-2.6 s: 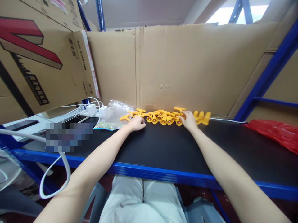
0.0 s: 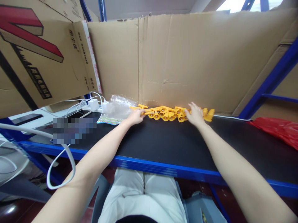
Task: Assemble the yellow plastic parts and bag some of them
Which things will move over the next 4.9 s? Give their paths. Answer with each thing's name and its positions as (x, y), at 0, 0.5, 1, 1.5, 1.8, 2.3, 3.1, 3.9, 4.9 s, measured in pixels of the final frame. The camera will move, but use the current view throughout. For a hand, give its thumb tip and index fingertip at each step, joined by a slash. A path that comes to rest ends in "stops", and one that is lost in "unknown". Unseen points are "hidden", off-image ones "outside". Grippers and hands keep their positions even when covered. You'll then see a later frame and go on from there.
yellow plastic T-handle: (145, 113) (148, 113) (149, 116) (150, 115) (149, 115) (148, 116) (150, 118) stops
yellow plastic cone socket: hidden (210, 114) (210, 114) (218, 111) (199, 97) (168, 117) (165, 117) stops
left hand: (144, 116)/(145, 114) (147, 117)/(147, 115) (148, 118)/(148, 117) (148, 118)/(147, 117) (148, 117)/(147, 117) (148, 118)/(147, 117) (149, 120)/(148, 119) stops
right hand: (186, 109)/(188, 104) (224, 116)/(222, 113) (205, 118)/(205, 116) (212, 113)/(214, 111) (195, 103)/(202, 97) (172, 120)/(169, 117) (168, 120)/(165, 117) (166, 120)/(167, 118) (166, 115)/(166, 121)

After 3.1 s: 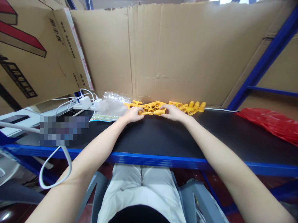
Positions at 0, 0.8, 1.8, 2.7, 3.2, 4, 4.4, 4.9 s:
right hand: (162, 115)/(160, 112) (160, 115)/(161, 113) (160, 110)/(160, 116) (159, 112)/(160, 115) (159, 115)/(161, 112) (160, 113)/(160, 110) (159, 110)/(160, 114) (159, 113)/(159, 109)

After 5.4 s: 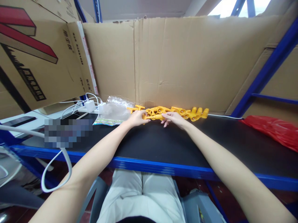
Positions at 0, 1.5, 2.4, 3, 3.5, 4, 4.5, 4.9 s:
yellow plastic T-handle: (149, 117) (166, 97) hidden hidden hidden hidden hidden hidden
yellow plastic cone socket: (159, 116) (173, 103) hidden hidden hidden hidden hidden hidden
yellow plastic T-handle: (132, 109) (132, 109) (132, 109) (131, 100) (136, 100) (136, 105) (137, 104) (147, 111)
yellow plastic cone socket: hidden hidden hidden (206, 112) (206, 111) (202, 99) (178, 95) (164, 109)
left hand: (150, 121)/(146, 118) (140, 121)/(141, 116) (138, 119)/(139, 116) (137, 111)/(136, 102) (136, 105)/(137, 101) (138, 104)/(138, 105) (140, 104)/(140, 103) (145, 114)/(145, 112)
right hand: (161, 115)/(162, 118) (170, 106)/(173, 101) (201, 101)/(201, 96) (200, 115)/(198, 114) (200, 110)/(198, 113) (199, 102)/(200, 99) (177, 99)/(180, 93) (166, 113)/(166, 109)

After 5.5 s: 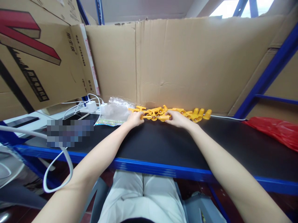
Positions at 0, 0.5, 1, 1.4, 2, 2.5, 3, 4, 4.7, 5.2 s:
left hand: (142, 120)/(143, 116) (141, 121)/(143, 117) (141, 121)/(143, 116) (144, 121)/(146, 117) (146, 120)/(147, 116) (145, 119)/(147, 116) (145, 119)/(147, 116) (146, 119)/(147, 116) (150, 119)/(148, 114) (149, 120)/(148, 115)
right hand: (166, 121)/(166, 118) (167, 121)/(166, 118) (167, 121)/(166, 117) (163, 120)/(160, 116) (163, 120)/(162, 113) (164, 113)/(165, 117) (164, 113)/(165, 121) (163, 119)/(163, 116) stops

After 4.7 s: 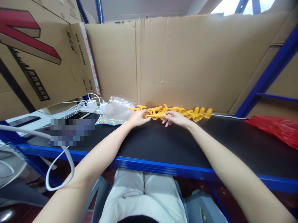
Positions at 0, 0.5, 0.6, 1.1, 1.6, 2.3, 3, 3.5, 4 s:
yellow plastic T-handle: (150, 116) (150, 116) (150, 116) (150, 116) (150, 116) (150, 117) (170, 98) hidden hidden
yellow plastic cone socket: (160, 115) (160, 115) (160, 115) (161, 116) (161, 116) (160, 117) (179, 104) (175, 111) (179, 110)
left hand: (151, 118)/(148, 113) (150, 119)/(148, 114) (149, 119)/(148, 114) (149, 119)/(148, 115) (148, 118)/(148, 114) (147, 119)/(148, 115) (149, 119)/(150, 113) (136, 106)/(128, 96) (111, 113)/(99, 106)
right hand: (163, 116)/(162, 116) (163, 116)/(163, 116) (163, 114)/(164, 118) (163, 115)/(164, 118) (162, 113)/(164, 119) (164, 117)/(163, 116) (179, 107)/(178, 102) (175, 113)/(174, 105) (179, 110)/(179, 103)

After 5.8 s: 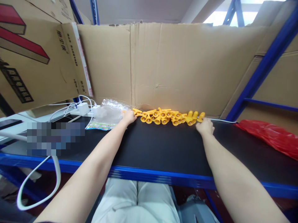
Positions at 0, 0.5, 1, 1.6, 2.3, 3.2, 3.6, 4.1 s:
yellow plastic T-handle: (137, 111) (136, 114) (138, 123) (140, 127) (143, 121) (146, 122) stops
yellow plastic cone socket: (201, 117) (201, 116) (204, 114) (206, 114) hidden (158, 122) stops
left hand: (135, 117)/(134, 118) (135, 108)/(134, 108) (142, 112)/(138, 114) (145, 118)/(144, 119) (144, 124)/(144, 124) (144, 124)/(145, 123) (147, 123)/(147, 119) (145, 123)/(144, 120)
right hand: (199, 123)/(201, 119) (199, 120)/(199, 118) (200, 118)/(200, 116) (202, 118)/(202, 114) unknown

